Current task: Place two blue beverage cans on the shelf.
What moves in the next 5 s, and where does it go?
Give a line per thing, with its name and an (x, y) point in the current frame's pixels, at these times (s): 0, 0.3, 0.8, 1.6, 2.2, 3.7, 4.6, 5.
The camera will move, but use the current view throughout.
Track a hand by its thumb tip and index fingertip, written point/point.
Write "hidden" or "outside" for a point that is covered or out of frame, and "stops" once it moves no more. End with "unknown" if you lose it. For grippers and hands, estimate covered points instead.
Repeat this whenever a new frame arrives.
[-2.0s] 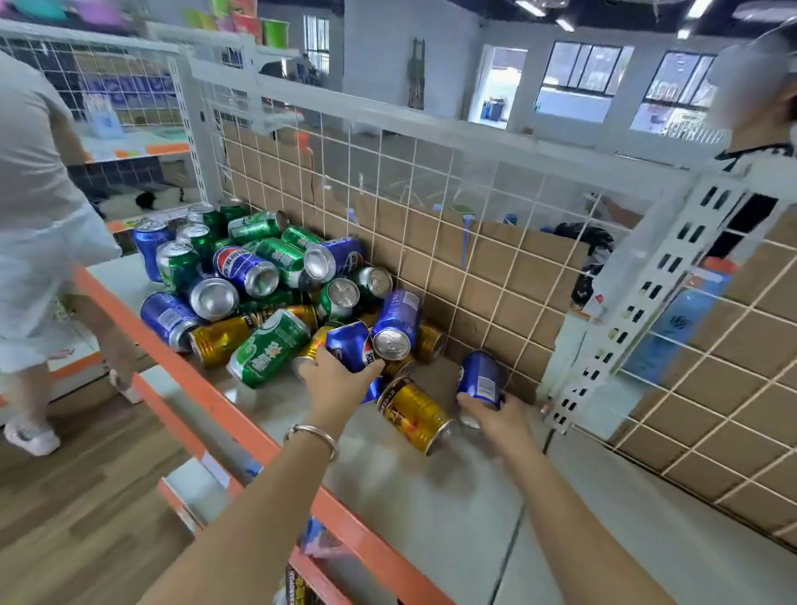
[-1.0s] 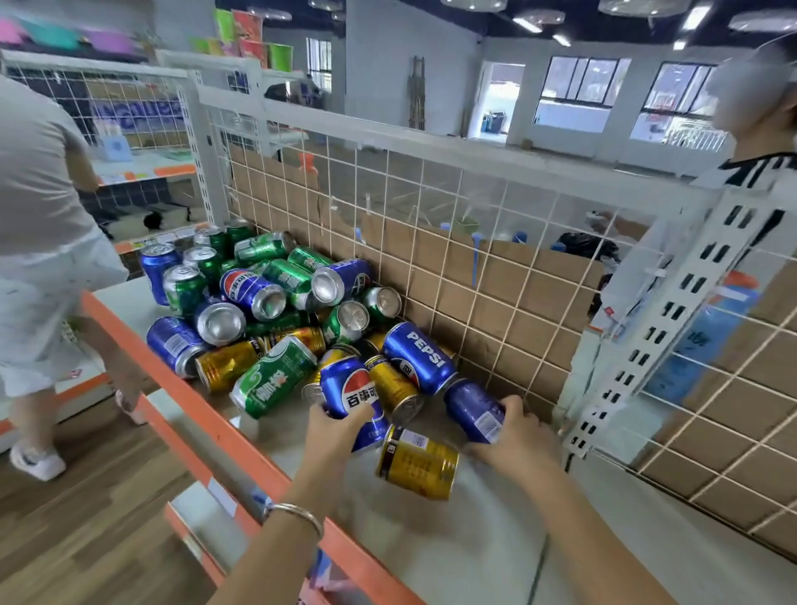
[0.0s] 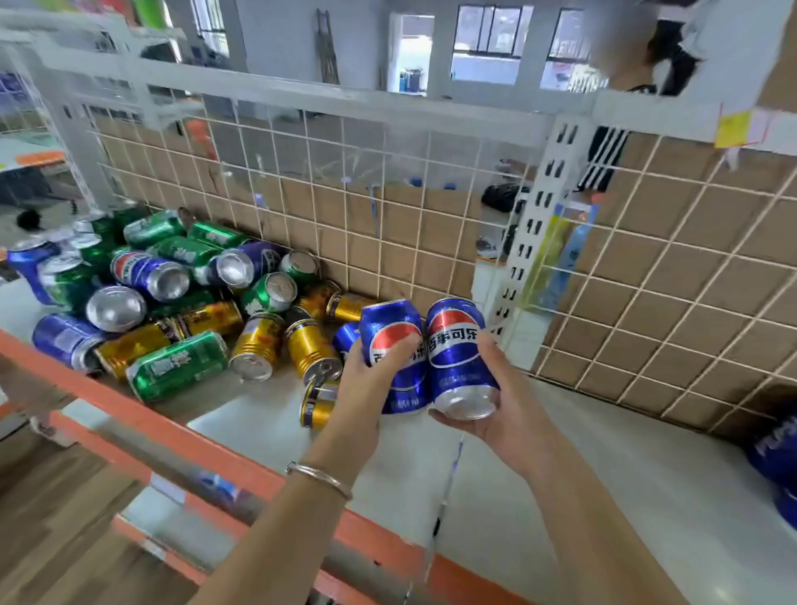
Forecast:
blue Pepsi can: (395, 355) (566, 439) outside outside outside hidden hidden hidden
blue Pepsi can: (460, 357) (672, 465) outside outside outside hidden hidden hidden
left hand: (419, 340)/(399, 330) (626, 437)/(579, 412) outside outside outside outside/(295, 596) (81, 413)/(85, 401) (42, 337)/(43, 329)
right hand: (471, 338)/(436, 346) (651, 463)/(627, 435) outside outside outside (260, 531)/(267, 492) (144, 400)/(131, 377) (73, 329)/(88, 280)

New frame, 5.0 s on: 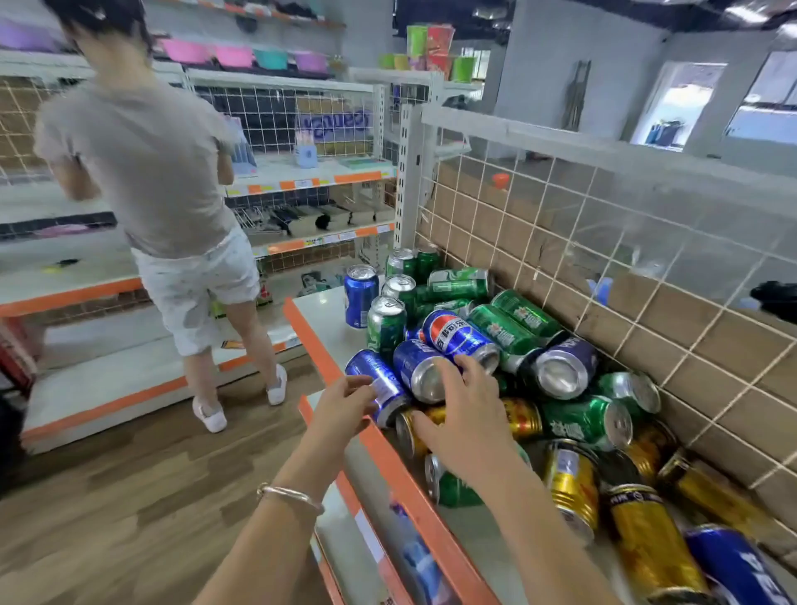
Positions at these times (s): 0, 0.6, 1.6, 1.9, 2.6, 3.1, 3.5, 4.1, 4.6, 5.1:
blue Pepsi can: (421, 368) (413, 356) (414, 343) (532, 397) hidden hidden hidden hidden hidden hidden
blue Pepsi can: (460, 339) (460, 339) (469, 340) (619, 446) hidden hidden hidden hidden hidden hidden
left hand: (374, 390)/(377, 383) (399, 337)/(405, 362) (418, 314)/(439, 319) (523, 350)/(568, 382) unknown
right hand: (411, 404)/(433, 351) (403, 388)/(414, 339) (440, 345)/(470, 346) (602, 436)/(593, 426) unknown

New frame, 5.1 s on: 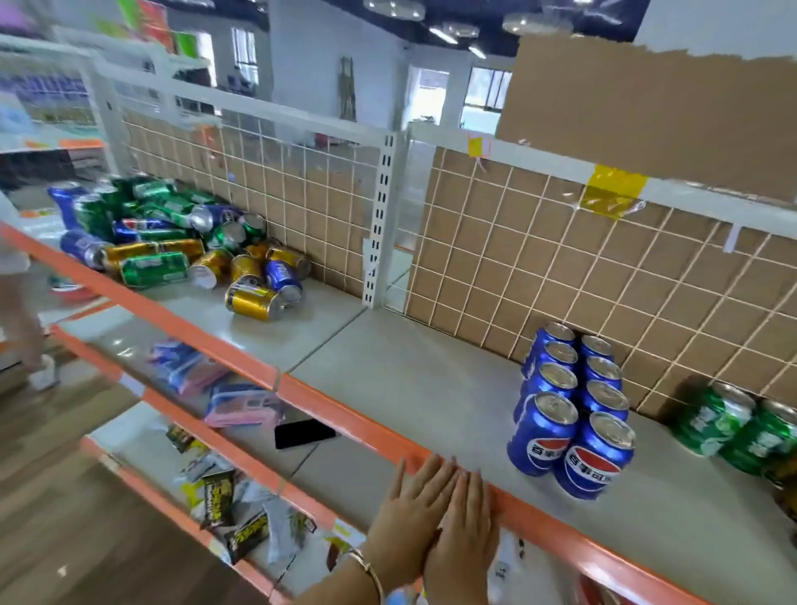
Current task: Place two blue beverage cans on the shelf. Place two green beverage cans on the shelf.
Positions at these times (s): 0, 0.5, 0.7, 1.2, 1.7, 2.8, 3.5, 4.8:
green Sprite can: (154, 268) (154, 268) (154, 268) (154, 268) (142, 266) (100, 205) (120, 202) (222, 329)
green Sprite can: (170, 205) (170, 205) (170, 205) (170, 205) (170, 205) (171, 207) (152, 173) (237, 375)
left hand: (440, 541)/(453, 487) (226, 447)/(233, 431) (132, 390)/(147, 385) (138, 319)/(148, 302) (133, 279)/(141, 271) (97, 190)/(120, 208) (123, 196)/(139, 207) (238, 313)/(259, 343)
right hand: (449, 496)/(450, 469) (159, 410)/(197, 395) (111, 400)/(138, 386) (141, 304)/(154, 294) (147, 280)/(143, 250) (180, 220)/(195, 193) (158, 163)/(179, 169) (252, 350)/(270, 362)

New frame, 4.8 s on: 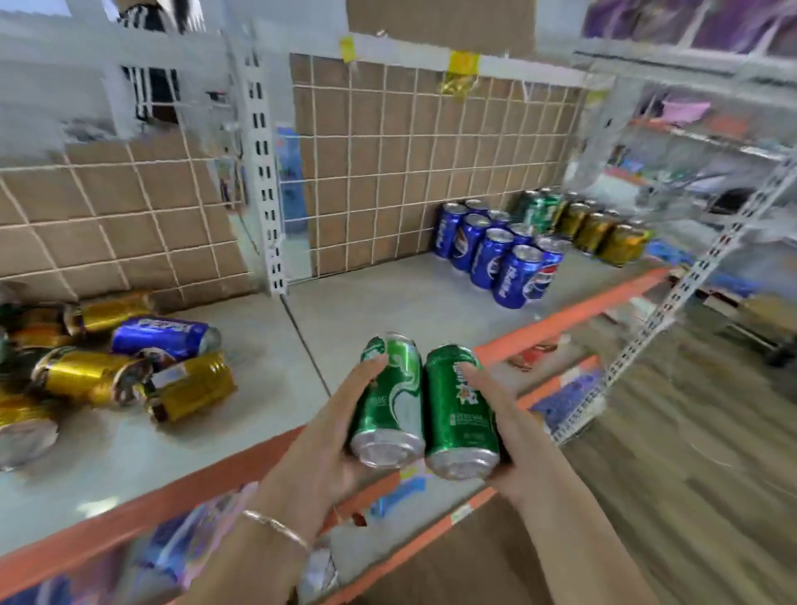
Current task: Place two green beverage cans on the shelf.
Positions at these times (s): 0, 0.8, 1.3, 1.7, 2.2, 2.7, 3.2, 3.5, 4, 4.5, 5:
green Sprite can: (387, 399) (602, 311) (599, 268) (587, 254) (562, 222) (548, 223) stops
green Sprite can: (458, 412) (637, 338) (634, 278) (612, 253) (568, 218) (560, 224) (572, 213) stops
left hand: (399, 364)/(429, 373) (618, 300)/(618, 311) (626, 260)/(598, 263) (613, 252)/(580, 244) (580, 231)/(560, 211) (568, 230)/(539, 207) (575, 230)/(536, 219) (567, 231)/(556, 221) (577, 260)/(545, 246) (553, 460)/(543, 433) (350, 528)/(322, 528)
right hand: (452, 378)/(430, 383) (639, 307)/(620, 316) (626, 257)/(626, 257) (603, 242)/(608, 229) (574, 223)/(565, 199) (568, 222)/(556, 194) (568, 218)/(560, 190) (561, 221)/(546, 210) (559, 249)/(536, 234) (519, 460)/(512, 476) (300, 558)/(290, 569)

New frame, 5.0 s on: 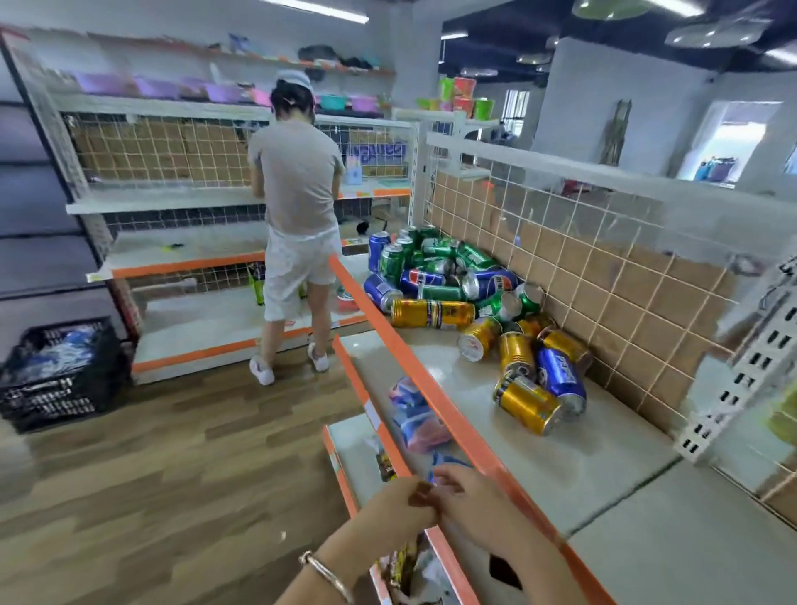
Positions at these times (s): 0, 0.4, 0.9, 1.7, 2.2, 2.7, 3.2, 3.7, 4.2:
green Sprite can: (391, 263) (391, 263) (391, 263) (395, 257) (402, 240) (424, 246) (439, 281) (490, 546) outside
green Sprite can: (440, 293) (440, 293) (440, 293) (432, 292) (450, 251) (456, 259) (484, 353) outside hidden
left hand: (442, 522)/(446, 514) (420, 389)/(420, 377) (388, 273)/(386, 261) (403, 265)/(394, 249) (403, 226)/(408, 232) (427, 233)/(429, 229) (437, 253)/(471, 279) (511, 522)/outside unknown
right hand: (424, 492)/(417, 485) (412, 379)/(409, 369) (413, 286)/(415, 280) (420, 296)/(434, 278) (461, 240)/(456, 248) (432, 259)/(466, 267) (437, 351)/(482, 356) outside unknown

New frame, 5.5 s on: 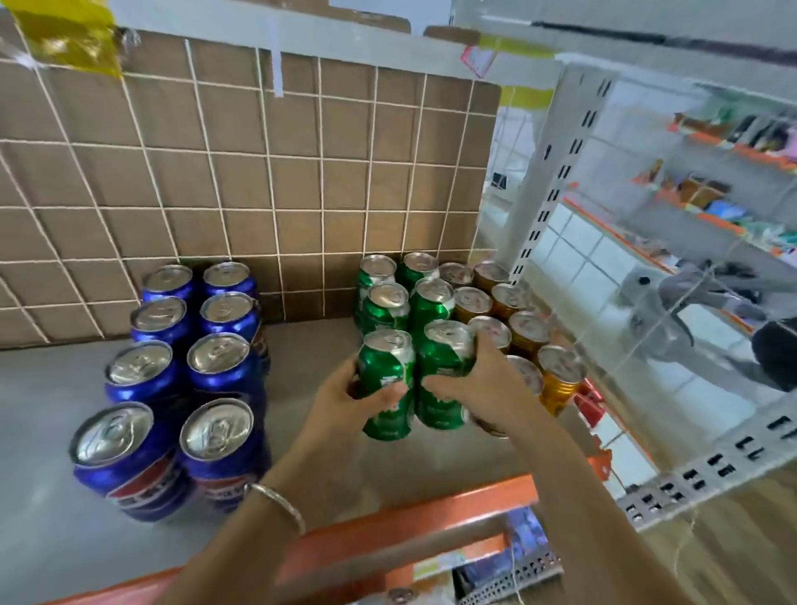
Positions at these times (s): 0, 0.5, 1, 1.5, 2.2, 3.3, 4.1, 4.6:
green Sprite can: (386, 383) (395, 357) (395, 355) (393, 359) (393, 359) hidden hidden hidden
green Sprite can: (445, 373) (441, 350) (435, 353) (443, 352) (443, 352) hidden hidden hidden
left hand: (402, 390)/(392, 358) (412, 379)/(391, 326) (415, 385)/(380, 328) (378, 431)/(386, 411) outside outside unknown
right hand: (420, 380)/(448, 337) (432, 369)/(441, 296) (432, 369)/(432, 294) (362, 459)/(347, 417) outside outside unknown

